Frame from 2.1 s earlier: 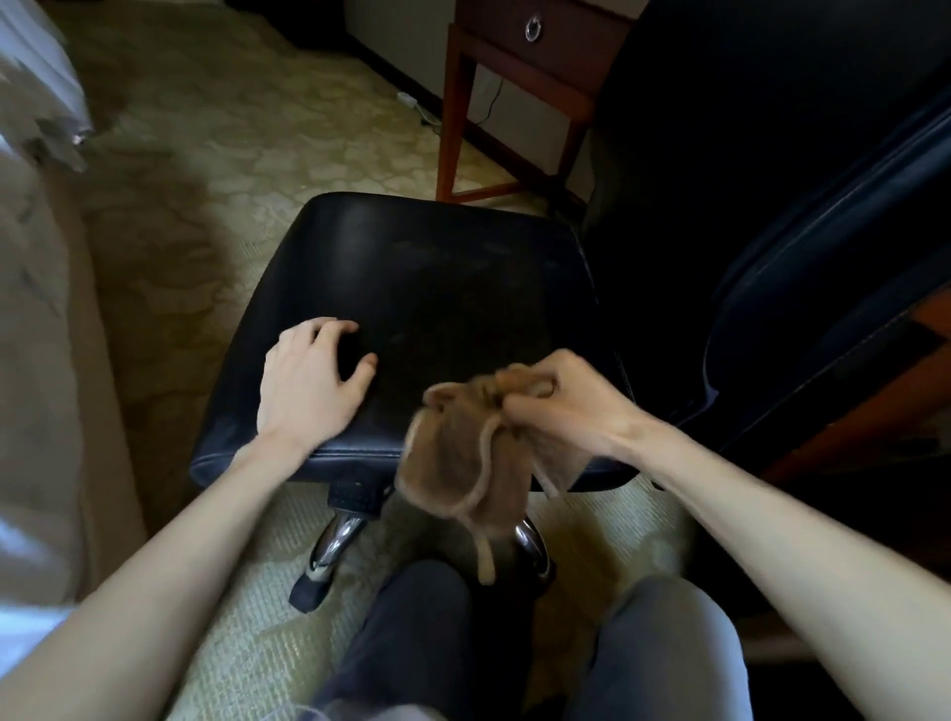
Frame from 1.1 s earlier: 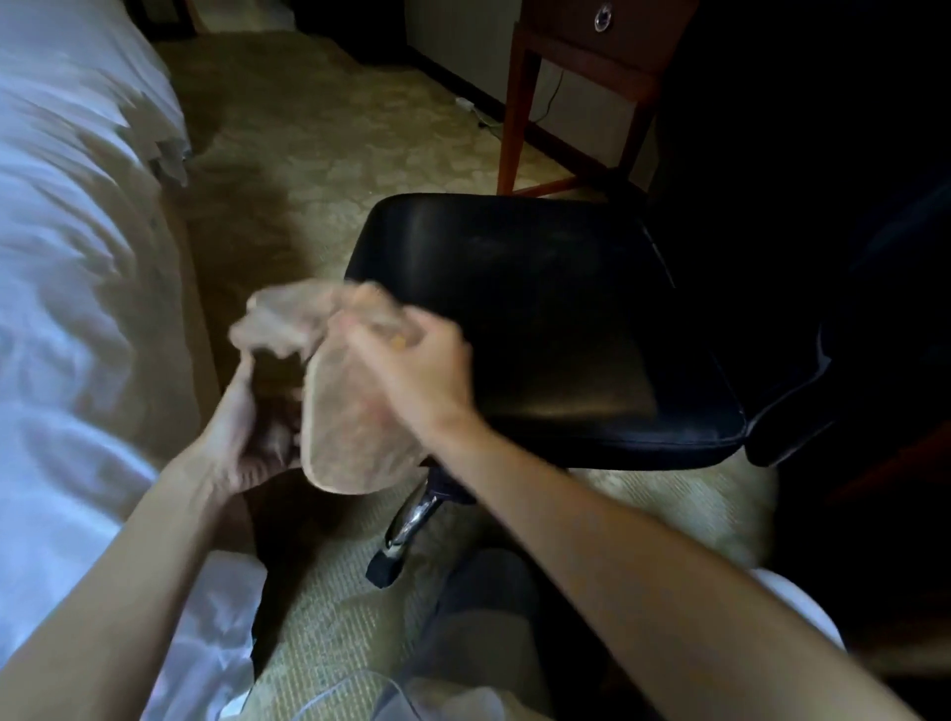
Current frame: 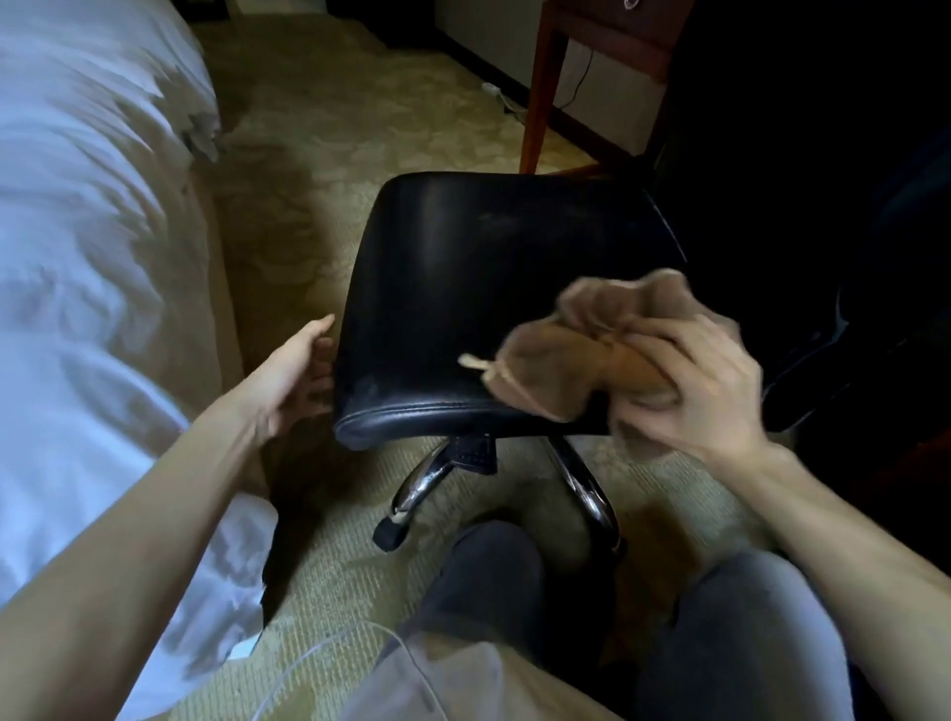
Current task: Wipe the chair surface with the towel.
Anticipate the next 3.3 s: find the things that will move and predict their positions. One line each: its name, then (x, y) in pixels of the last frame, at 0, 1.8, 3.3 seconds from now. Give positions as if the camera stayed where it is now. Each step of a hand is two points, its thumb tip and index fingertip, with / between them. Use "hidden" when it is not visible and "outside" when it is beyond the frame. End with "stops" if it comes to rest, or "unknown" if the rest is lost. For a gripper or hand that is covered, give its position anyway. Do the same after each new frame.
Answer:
tan towel: (602, 354) (650, 392) outside
black leather office chair: (639, 268) (676, 263) (700, 276)
left hand: (338, 318)/(360, 348) (388, 287)/(338, 288) (536, 435)/(582, 349)
right hand: (619, 376)/(631, 334) (723, 385)/(699, 361) outside

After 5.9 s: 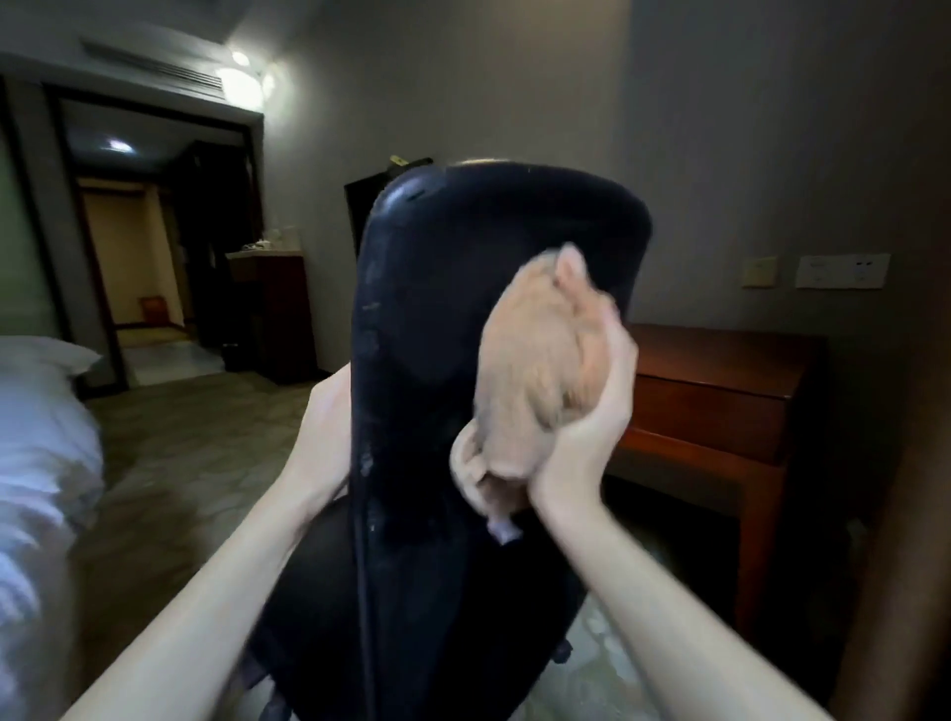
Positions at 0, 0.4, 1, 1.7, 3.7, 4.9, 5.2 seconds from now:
tan towel: (535, 372) (450, 351) (281, 311) (300, 546) (346, 674) (355, 600) (330, 362)
black leather office chair: (453, 483) (439, 486) (416, 489) (402, 500) (356, 490) (394, 440) (400, 445)

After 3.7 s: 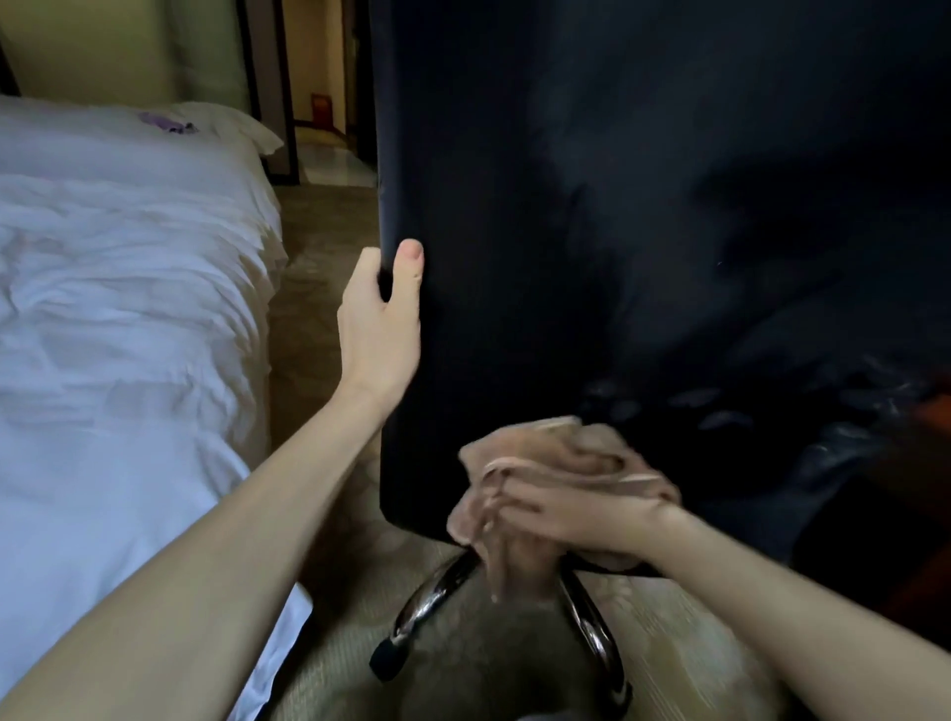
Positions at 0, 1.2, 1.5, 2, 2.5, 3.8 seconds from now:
tan towel: (542, 483) (571, 424) (715, 103) (445, 345) outside (520, 334)
black leather office chair: (609, 312) (659, 269) (659, 279) (667, 273) (622, 275) (619, 229)
left hand: (408, 240)/(406, 294) (389, 232)/(406, 281) (387, 238)/(408, 264) (400, 192)/(415, 247) (401, 212)/(349, 201) (462, 185)/(399, 150)
right hand: (511, 468)/(487, 460) (536, 434)/(519, 408) (686, 111)/(652, 23) (488, 398)/(446, 344) outside (589, 364)/(550, 307)

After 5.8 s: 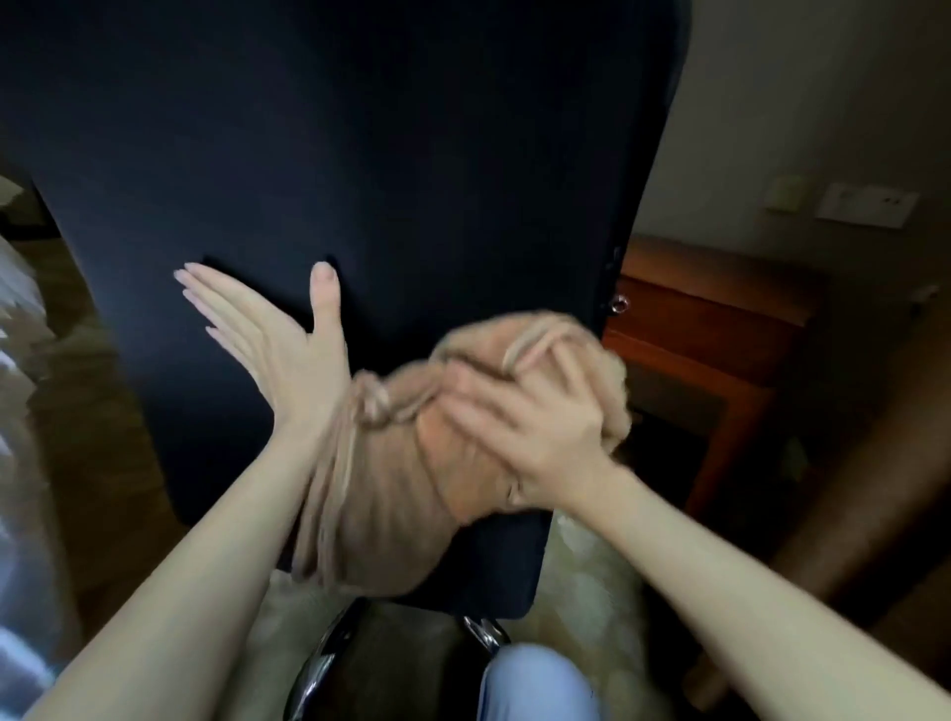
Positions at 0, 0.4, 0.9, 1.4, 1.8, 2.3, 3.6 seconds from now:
tan towel: (446, 446) (446, 567) (437, 518) (445, 616) (445, 570) (420, 580) (441, 685)
black leather office chair: (379, 282) (387, 304) (386, 346) (395, 345) (403, 348) (396, 365) (370, 379)
left hand: (311, 267)/(194, 274) (307, 270)/(193, 275) (357, 439)/(301, 383) (370, 431)/(301, 385) (363, 428)/(302, 384) (372, 424)/(298, 388) (270, 402)/(217, 370)
right hand: (471, 444)/(444, 389) (445, 546)/(430, 520) (432, 520)/(411, 498) (421, 586)/(417, 578) (452, 561)/(433, 544) (397, 566)/(390, 561) (424, 701)/(413, 696)

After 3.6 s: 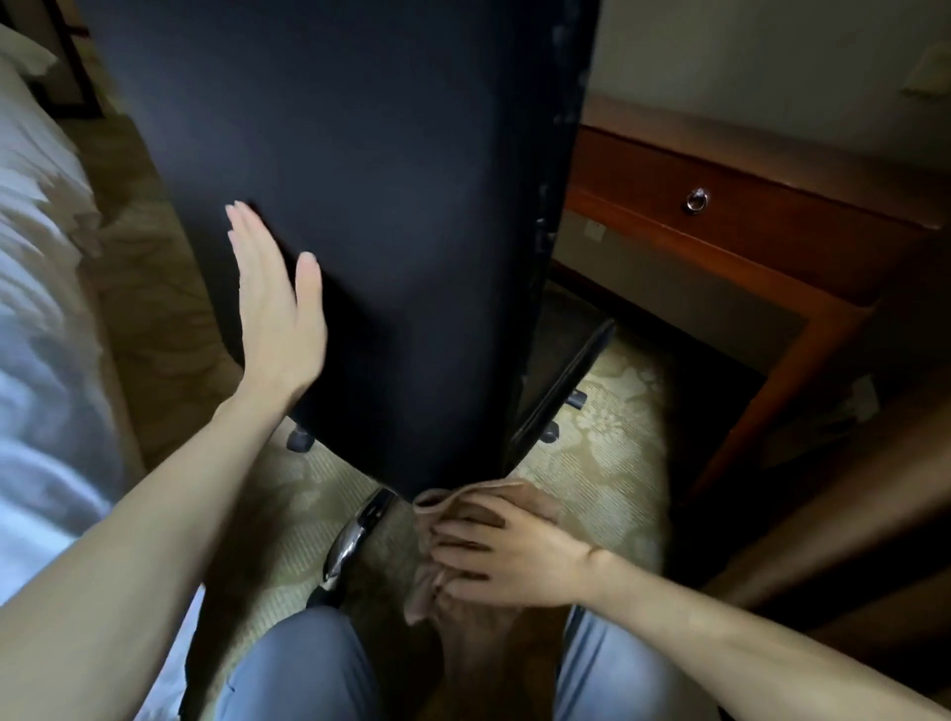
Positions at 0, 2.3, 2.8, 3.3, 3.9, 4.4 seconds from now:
tan towel: (468, 557) hidden (319, 145) (252, 259) (217, 101) (399, 365)
black leather office chair: (409, 245) hidden (282, 275) (286, 257) (281, 245) (311, 261)

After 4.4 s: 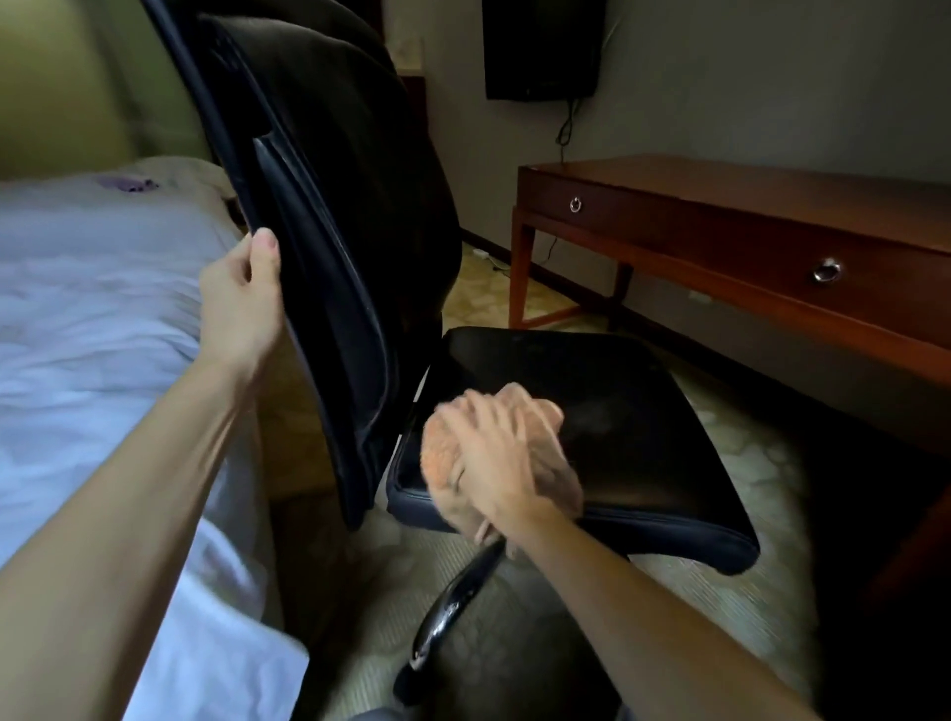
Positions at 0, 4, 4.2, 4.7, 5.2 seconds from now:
tan towel: (498, 453) (484, 401) (634, 380) (662, 460) (780, 451)
black leather office chair: (423, 364) (443, 355) (445, 354) (455, 359) (496, 361)
left hand: (263, 231)/(283, 281) (405, 372)/(405, 374) (452, 400)/(443, 389) (506, 418)/(486, 414) (559, 492)/(527, 456)
right hand: (463, 471)/(442, 412) (480, 432)/(468, 409) (641, 404)/(649, 399) (660, 479)/(663, 466) (769, 442)/(775, 431)

